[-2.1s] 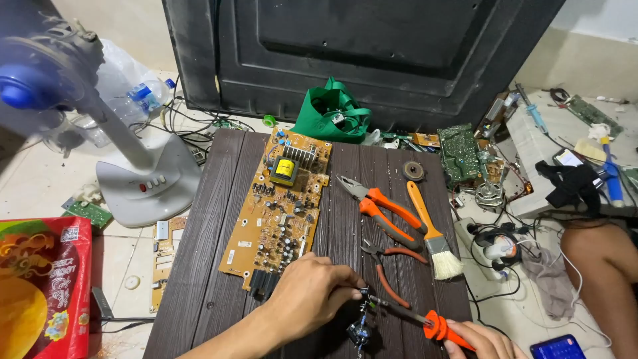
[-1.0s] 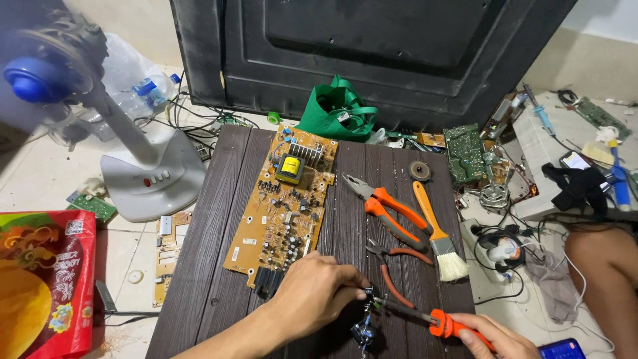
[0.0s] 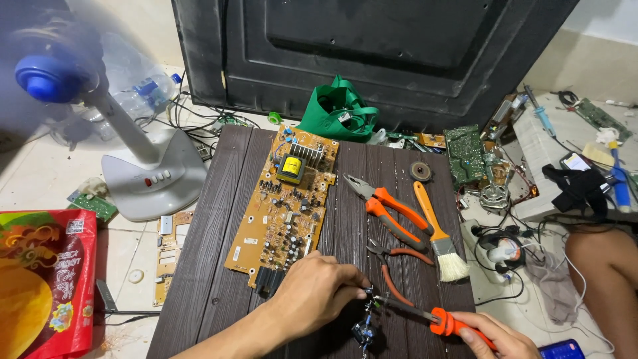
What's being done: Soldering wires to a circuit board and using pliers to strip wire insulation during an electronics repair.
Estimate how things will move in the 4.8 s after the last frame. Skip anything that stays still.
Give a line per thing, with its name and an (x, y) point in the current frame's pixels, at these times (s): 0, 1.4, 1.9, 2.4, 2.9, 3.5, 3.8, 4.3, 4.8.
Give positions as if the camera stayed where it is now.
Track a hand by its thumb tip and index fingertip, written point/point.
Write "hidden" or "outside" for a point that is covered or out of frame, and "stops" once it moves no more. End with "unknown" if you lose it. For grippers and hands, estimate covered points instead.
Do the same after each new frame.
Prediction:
orange-handled soldering iron: (442, 322) (445, 318) (446, 315) (449, 314) (445, 315) (452, 315) (457, 314) (452, 313) (460, 314)
right hand: (462, 327)/(450, 315) (464, 324)/(451, 311) (465, 327)/(460, 305) (468, 324)/(465, 303) (465, 325)/(462, 304) (472, 325)/(469, 304) (478, 321)/(473, 305) (473, 319)/(471, 304) (488, 317)/(483, 305)

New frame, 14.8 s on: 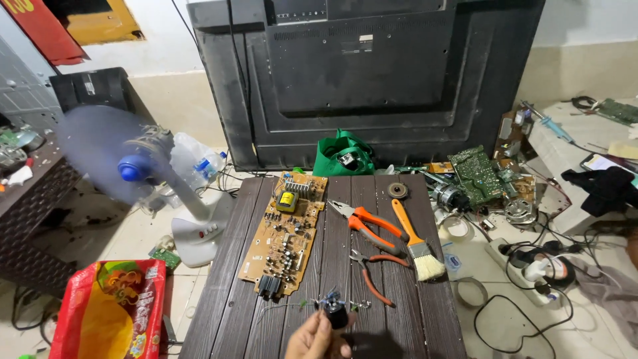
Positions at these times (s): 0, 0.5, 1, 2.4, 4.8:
orange-handled soldering iron: hidden hidden hidden outside (483, 327)
small black and blue electronic component assembly: (335, 310) (368, 343) (376, 323) (349, 317) (349, 317)
tiny green capacitor: (302, 305) (331, 349) (333, 313) (313, 315) (313, 315)
left hand: (331, 319)/(343, 312) (346, 345)/(364, 328) unknown

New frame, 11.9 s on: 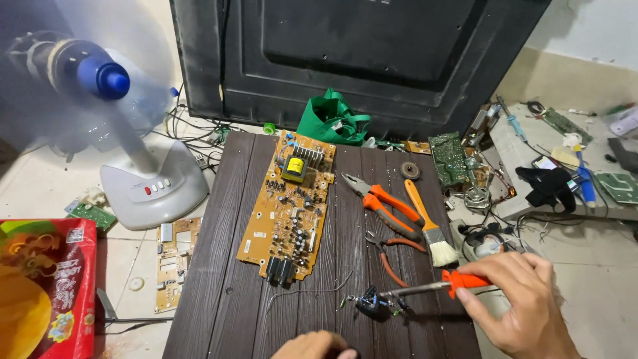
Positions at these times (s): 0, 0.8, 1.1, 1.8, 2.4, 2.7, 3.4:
orange-handled soldering iron: (454, 283) (410, 263) (410, 264) (412, 266) stops
left hand: (357, 352)/(344, 351) (345, 307)/(342, 304) stops
right hand: (460, 290)/(462, 276) (415, 272)/(416, 256) (415, 273)/(420, 256) (416, 277)/(423, 256) (416, 276)/(424, 257) (415, 276)/(422, 258) (418, 277)/(427, 257)

